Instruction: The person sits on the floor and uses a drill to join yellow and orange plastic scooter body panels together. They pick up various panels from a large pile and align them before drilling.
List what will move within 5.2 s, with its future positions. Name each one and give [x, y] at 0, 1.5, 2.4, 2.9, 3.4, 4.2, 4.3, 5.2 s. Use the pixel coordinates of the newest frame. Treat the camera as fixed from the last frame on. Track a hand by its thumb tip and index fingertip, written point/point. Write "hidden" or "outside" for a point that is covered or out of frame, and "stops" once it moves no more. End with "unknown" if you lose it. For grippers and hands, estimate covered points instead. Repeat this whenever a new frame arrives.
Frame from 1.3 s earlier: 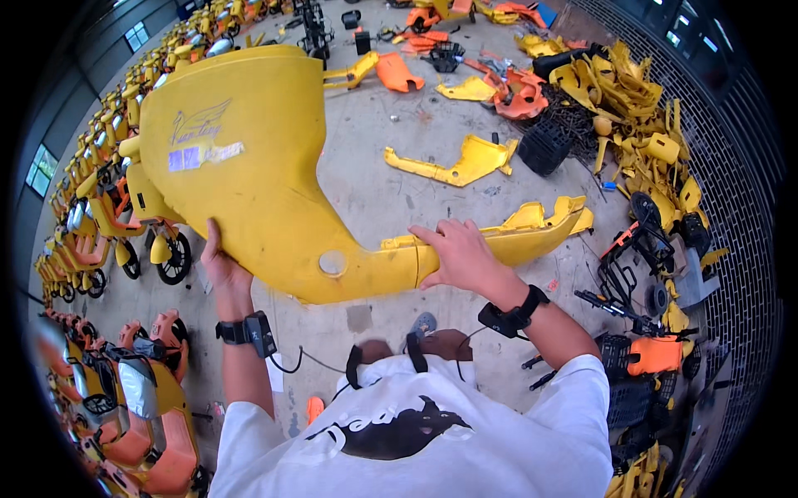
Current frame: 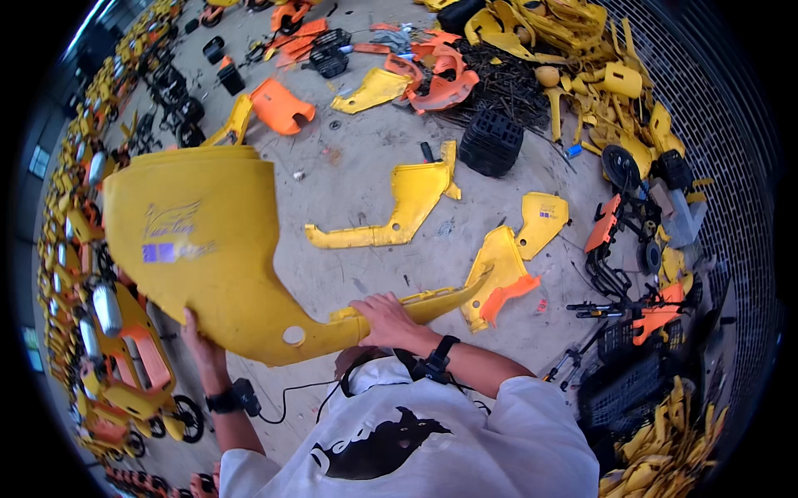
large yellow scooter side panel with logo: [243, 293] [271, 159] [368, 128] [284, 242] [365, 278] [488, 254] [492, 251] [463, 234]
left hand: [185, 310]/[194, 292] [363, 140]/[370, 153] [376, 142]/[372, 145] [292, 232]/[292, 237] [369, 295]/[374, 293] [489, 254]/[491, 252] [495, 251]/[498, 250] [473, 242]/[478, 247]
right hand: [363, 338]/[354, 303] [378, 149]/[381, 137] [412, 135]/[408, 123] [489, 109]/[487, 110] [435, 61]/[438, 66] [380, 113]/[384, 115] [387, 130]/[391, 133] [400, 175]/[407, 175]

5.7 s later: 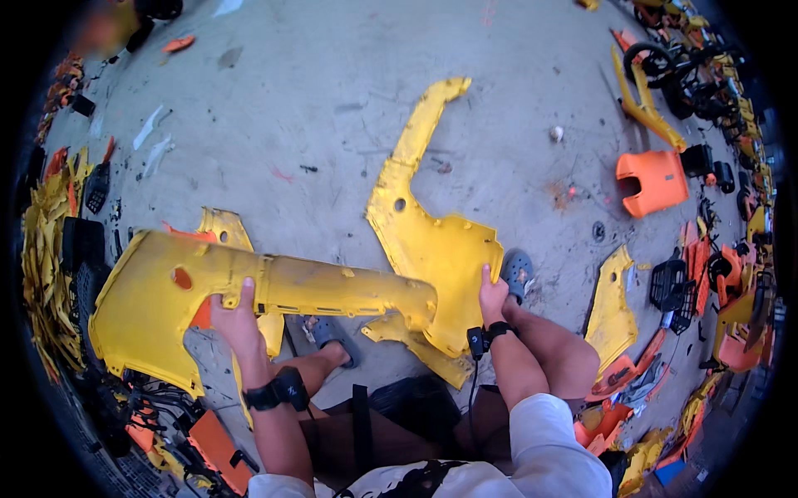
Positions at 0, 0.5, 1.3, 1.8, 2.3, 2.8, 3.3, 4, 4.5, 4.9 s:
large yellow scooter side panel with logo: [206, 274] [204, 278] [173, 293] [182, 287] [200, 318] [209, 317] [212, 335] [221, 309] [195, 309] [192, 320]
yellow L-shaped scooter panel with round hole: [424, 239] [643, 174] [579, 359] [576, 285] stops
left hand: [247, 283]/[234, 275] [242, 286]/[229, 282] [256, 276]/[238, 271] [279, 292]/[259, 273] [281, 319]/[260, 297] [282, 317]/[270, 299] [274, 313]/[269, 302] [313, 313]/[282, 293] [257, 311]/[229, 293] [218, 319]/[191, 310]
right hand: [485, 265]/[483, 274] [700, 265]/[684, 252] [587, 405]/[603, 397] [514, 437]/[514, 409] [310, 362]/[314, 345] [310, 363]/[315, 349] [312, 352]/[318, 331] [324, 322]/[333, 312] [374, 319]/[393, 288] [436, 295]/[438, 291]

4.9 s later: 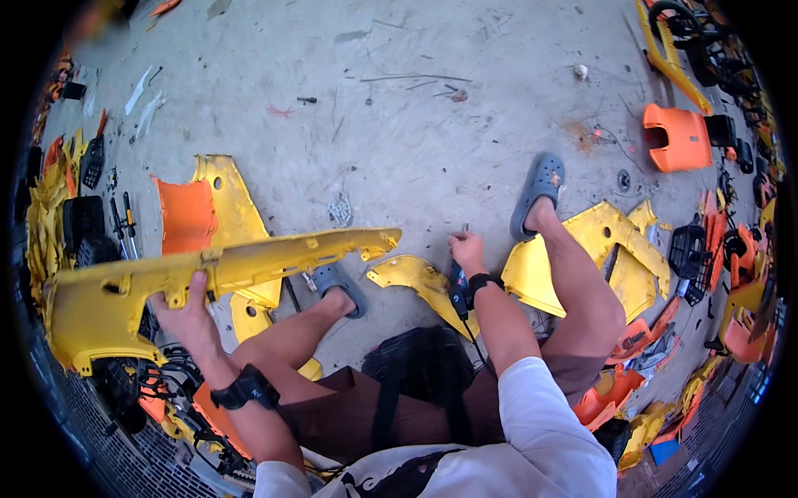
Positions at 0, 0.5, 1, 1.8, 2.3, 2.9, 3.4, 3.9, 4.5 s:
large yellow scooter side panel with logo: [168, 276] [212, 275] [191, 270] [185, 358] [235, 365] [201, 326] [199, 298] [242, 296] [236, 297]
left hand: [196, 272]/[169, 265] [188, 275]/[159, 268] [178, 273]/[156, 271] [264, 338]/[239, 325] [315, 331]/[292, 316] [317, 314]/[286, 295] [316, 328]/[275, 284] [311, 329]/[267, 281] [308, 327]/[262, 278]
right hand: [449, 236]/[451, 232] [432, 244]/[438, 245] [428, 248]/[433, 248] [352, 414]/[345, 406] [366, 421]/[369, 425] [360, 402]/[363, 380] [380, 397]/[372, 372] [373, 376]/[367, 343] [360, 376]/[354, 346]

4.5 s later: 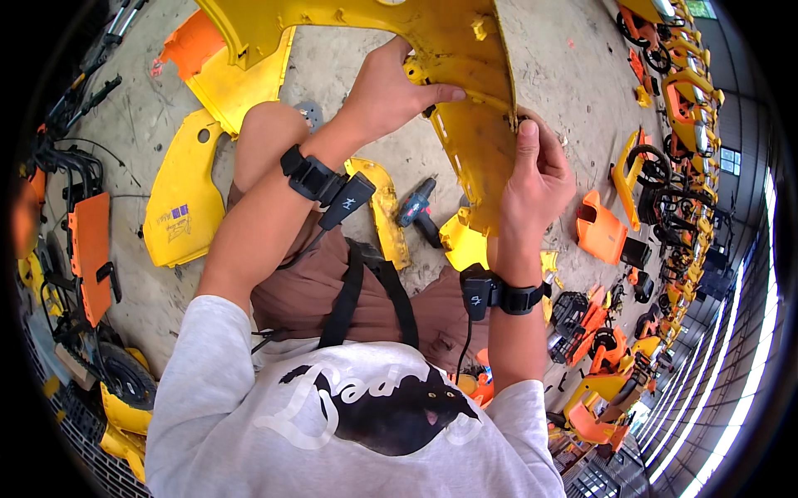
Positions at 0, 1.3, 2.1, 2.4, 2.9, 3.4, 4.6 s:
large yellow scooter side panel with logo: [443, 37] [391, 24] [389, 14] [388, 15] [391, 16] [395, 16] [387, 28]
left hand: [462, 94]/[441, 50] [419, 88]/[405, 55] [454, 104]/[442, 73] [450, 103]/[438, 70] [452, 103]/[440, 70] [452, 105]/[442, 71] [407, 81]/[394, 52]
right hand: [525, 124]/[521, 111] [502, 131]/[497, 125] [508, 136]/[500, 131] [501, 135]/[495, 127] [503, 137]/[495, 128] [508, 136]/[502, 126] [472, 139]/[468, 137]

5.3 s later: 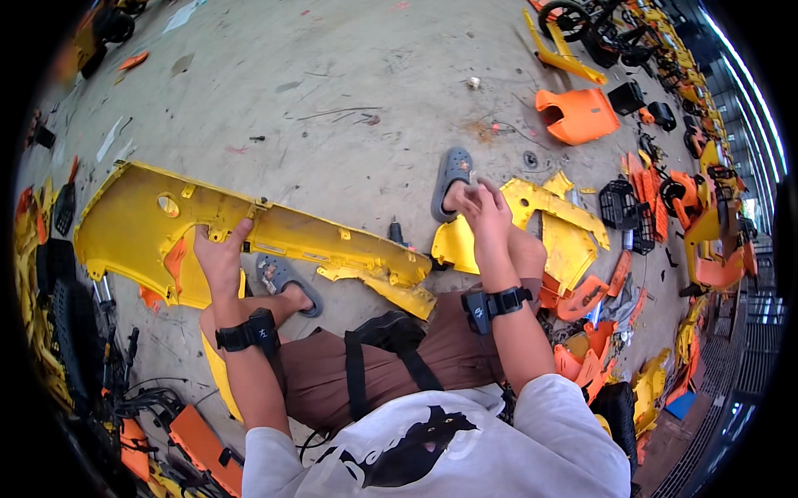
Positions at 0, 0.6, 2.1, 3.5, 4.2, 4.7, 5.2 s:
large yellow scooter side panel with logo: [193, 214] [215, 255] [198, 185] [195, 195] [188, 196] [188, 198] [181, 202]
blue and black cordless drill: [397, 235] [402, 257] [461, 215] [412, 192] [402, 173] [401, 173] [395, 184]
left hand: [245, 219]/[223, 209] [210, 246]/[193, 242] [293, 222]/[268, 190] [289, 230]/[262, 196] [286, 228]/[259, 194] [286, 227]/[260, 196] [279, 226]/[253, 198]
right hand: [471, 189]/[469, 181] [416, 264]/[417, 254] [463, 218]/[469, 220] [424, 204]/[439, 176] [427, 191]/[436, 159] [425, 191]/[436, 160] [423, 212]/[422, 172]

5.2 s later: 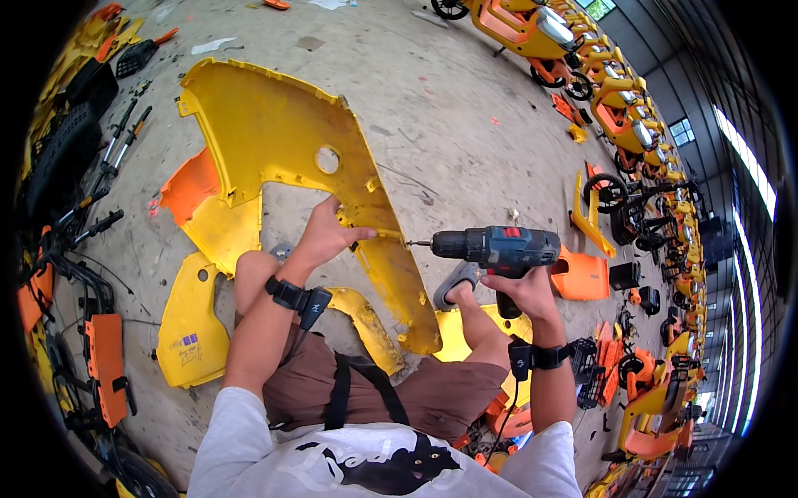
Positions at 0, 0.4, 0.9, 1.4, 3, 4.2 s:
large yellow scooter side panel with logo: [308, 156] [310, 157] [311, 162] [309, 160] [309, 161] [314, 184]
blue and black cordless drill: [506, 249] [504, 251] [506, 246] [498, 242] [503, 229] [515, 159]
left hand: [374, 231]/[363, 198] [374, 237]/[363, 202] [375, 234]/[365, 204] [372, 234]/[361, 204] [376, 235]/[366, 204] [336, 193]/[327, 172]
right hand: [486, 278]/[496, 254] [491, 285]/[496, 260] [488, 278]/[498, 249] [484, 270]/[495, 258] [484, 247]/[496, 230] [494, 190]/[502, 179]

